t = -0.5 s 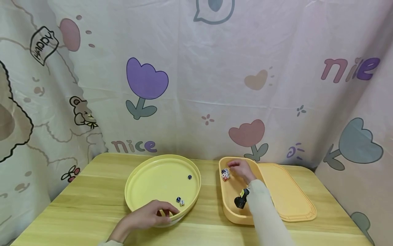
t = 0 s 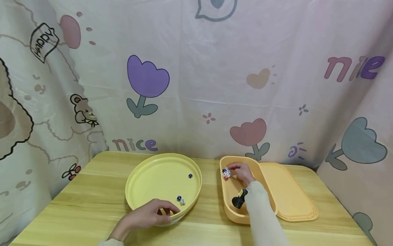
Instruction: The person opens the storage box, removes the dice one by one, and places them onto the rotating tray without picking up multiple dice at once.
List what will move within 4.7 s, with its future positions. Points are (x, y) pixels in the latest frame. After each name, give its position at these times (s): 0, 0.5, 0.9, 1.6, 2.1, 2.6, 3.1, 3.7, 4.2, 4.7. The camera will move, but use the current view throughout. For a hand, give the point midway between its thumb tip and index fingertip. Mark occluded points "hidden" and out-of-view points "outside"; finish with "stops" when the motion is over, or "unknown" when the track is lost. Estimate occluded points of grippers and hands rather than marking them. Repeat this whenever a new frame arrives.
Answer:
white die: hidden (227, 173) (227, 172) (227, 169) (225, 154) (219, 153) (207, 165) (190, 180) (186, 183) (187, 183)
right hand: (226, 173) (224, 175) (224, 176) (225, 172) (222, 157) (213, 156) (200, 167) (183, 184) (179, 188) (179, 187)

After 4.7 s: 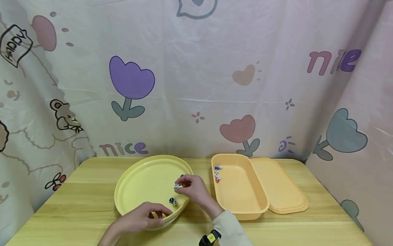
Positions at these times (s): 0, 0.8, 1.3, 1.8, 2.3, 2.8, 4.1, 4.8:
white die: (177, 185) (162, 191) stops
right hand: (170, 190) (171, 187) (171, 187) (173, 186) (185, 163) (207, 151) (217, 170) (217, 173)

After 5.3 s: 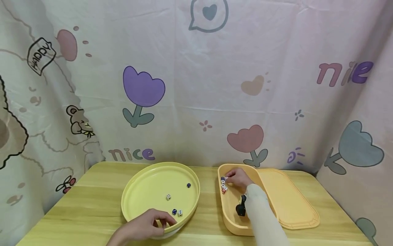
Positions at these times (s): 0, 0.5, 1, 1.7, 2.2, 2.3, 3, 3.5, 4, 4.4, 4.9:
white die: (227, 178) (225, 165) (222, 162) (205, 180) (190, 185) (190, 186) (187, 192) (182, 203) stops
right hand: (223, 183) (221, 167) (218, 164) (200, 183) (185, 187) (184, 189) (181, 197) (181, 196) (181, 195) (186, 189) (207, 169)

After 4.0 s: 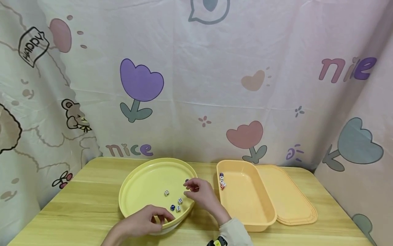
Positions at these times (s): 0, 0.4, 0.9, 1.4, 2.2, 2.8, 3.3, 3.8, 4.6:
right hand: (180, 191) (185, 185) (206, 166) (218, 170) (220, 185) (220, 185) (221, 187) (222, 187) (221, 182)

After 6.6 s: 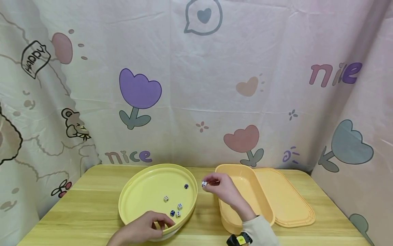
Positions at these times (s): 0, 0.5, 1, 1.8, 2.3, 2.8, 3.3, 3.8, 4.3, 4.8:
white die: (204, 184) (190, 195) (187, 199) stops
right hand: (199, 187) (184, 199) (180, 202) (181, 199) (180, 197) (185, 183) (211, 168) (217, 183) (218, 191) (218, 195)

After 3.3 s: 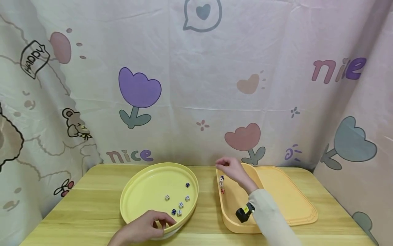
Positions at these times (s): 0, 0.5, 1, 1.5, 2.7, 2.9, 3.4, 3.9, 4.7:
red die: (222, 191) (222, 191) (222, 191) (222, 190) (225, 185) (225, 182) (222, 171) (222, 165) (205, 177)
right hand: (212, 167) (218, 181) (220, 190) (219, 193) (220, 190) (220, 186) (219, 174) (217, 168) (199, 182)

